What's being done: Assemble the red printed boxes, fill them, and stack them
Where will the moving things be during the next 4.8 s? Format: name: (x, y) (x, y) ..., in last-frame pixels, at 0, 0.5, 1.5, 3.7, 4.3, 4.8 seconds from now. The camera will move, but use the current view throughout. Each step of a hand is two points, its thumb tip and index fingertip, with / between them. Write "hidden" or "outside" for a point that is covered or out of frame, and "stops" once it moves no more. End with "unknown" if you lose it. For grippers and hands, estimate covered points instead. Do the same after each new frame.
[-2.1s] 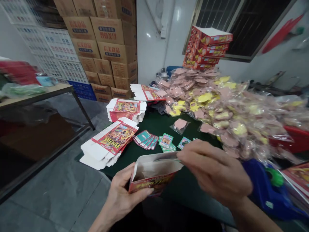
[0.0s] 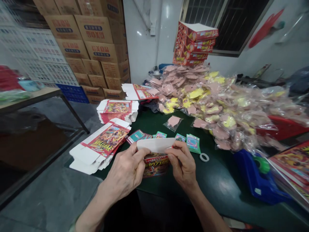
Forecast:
left hand: (141, 157)/(152, 152) (141, 152)/(138, 136) (143, 154)/(143, 151) unknown
right hand: (171, 154)/(164, 153) (175, 155)/(175, 144) (173, 158)/(168, 154) (273, 188)/(274, 186) (181, 175)/(192, 156) (161, 161)/(176, 149)

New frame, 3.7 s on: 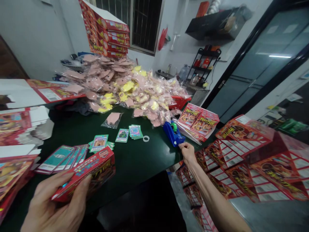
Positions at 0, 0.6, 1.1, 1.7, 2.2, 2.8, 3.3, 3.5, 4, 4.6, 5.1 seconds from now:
red printed box: hidden (90, 178) (87, 177) (88, 179) (200, 121) (192, 114) (191, 116) hidden hidden hidden hidden
red printed box: (11, 177) (11, 177) (11, 177) (11, 177) (11, 177) (11, 177) (11, 177) (11, 177) outside (6, 197) (94, 176)
right hand: (180, 140)/(180, 138) (106, 176)/(113, 151) (83, 176)/(107, 150) (121, 168)/(126, 147) (211, 120)/(211, 114) (199, 108)/(199, 104) (191, 111)/(194, 108) unknown

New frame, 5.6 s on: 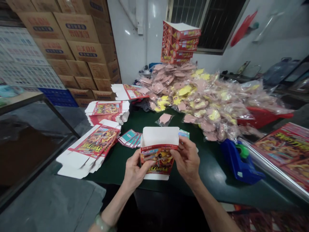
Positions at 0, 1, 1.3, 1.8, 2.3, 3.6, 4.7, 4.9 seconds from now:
red printed box: (158, 155) (164, 162) (165, 163) (166, 170) (166, 166) (158, 161) stops
left hand: (153, 160)/(149, 149) (153, 148)/(153, 149) (150, 159)/(158, 155) (157, 163)/(167, 162) (159, 172)/(167, 159) (160, 160)/(150, 144) stops
right hand: (172, 150)/(177, 138) (185, 154)/(180, 150) (184, 164)/(180, 155) (185, 166)/(181, 161) (182, 167)/(179, 157) (251, 162)/(253, 168) (259, 171)/(256, 170) (254, 170)/(255, 168)

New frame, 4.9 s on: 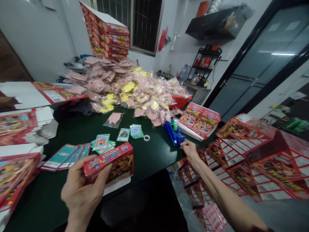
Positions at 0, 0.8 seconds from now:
left hand: (108, 164)/(92, 155) (111, 174)/(98, 166)
right hand: (181, 137)/(182, 136) (117, 170)/(117, 183)

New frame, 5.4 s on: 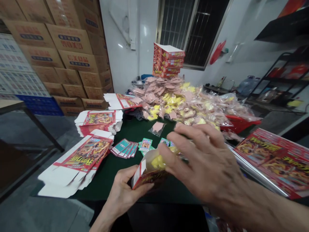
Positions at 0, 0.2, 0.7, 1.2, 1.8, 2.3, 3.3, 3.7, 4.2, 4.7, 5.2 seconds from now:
red printed box: (152, 173) (154, 169) (157, 174) (144, 181) (121, 183) (117, 196) (123, 199) (124, 182) (145, 177) (144, 179) (143, 175)
yellow toy in clear bag: (162, 159) (166, 153) (160, 168) (147, 179) (132, 180) (127, 188) (128, 182) (129, 180) (146, 178) (145, 182) hidden
small bunch of trading cards: hidden hidden hidden hidden (176, 143) (176, 145) (146, 144) (156, 130) (158, 158) hidden hidden
left hand: (153, 185)/(150, 179) (153, 183)/(152, 175) (156, 187)/(154, 174) (143, 190)/(142, 183) (128, 191)/(127, 181) (126, 201)/(124, 196) (127, 203)/(129, 184) (127, 190)/(124, 178) (145, 191)/(143, 176) (145, 193)/(143, 177) (137, 188)/(119, 164)
right hand: (168, 159)/(160, 150) (176, 159)/(182, 125) (176, 166)/(165, 159) (170, 179)/(163, 173) (177, 148)/(175, 148) (176, 150)/(177, 153) (145, 148)/(147, 148) (160, 131)/(158, 124) (168, 167)/(161, 158) (164, 169)/(147, 164) (150, 182)/(150, 167)

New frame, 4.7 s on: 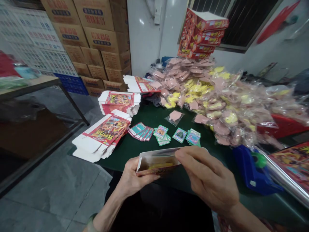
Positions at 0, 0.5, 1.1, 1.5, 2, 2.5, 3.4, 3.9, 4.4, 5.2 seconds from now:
red printed box: (159, 163) (161, 160) (168, 159) (168, 162) (170, 164) (164, 166) (166, 168) (175, 156) stops
left hand: (160, 176)/(158, 161) (152, 169)/(137, 144) (152, 156)/(158, 149) (153, 152)/(151, 137) (157, 162)/(156, 153) (155, 154)/(160, 153) (165, 175)/(159, 156) (171, 160)/(170, 152) stops
right hand: (188, 160)/(174, 151) (169, 168)/(173, 154) (183, 162)/(185, 154) (188, 162)/(191, 151) (185, 172)/(183, 164) (185, 168)/(178, 161) (178, 179)/(180, 167) (189, 161)/(188, 151) (270, 175)/(269, 178) (275, 184)/(270, 186)

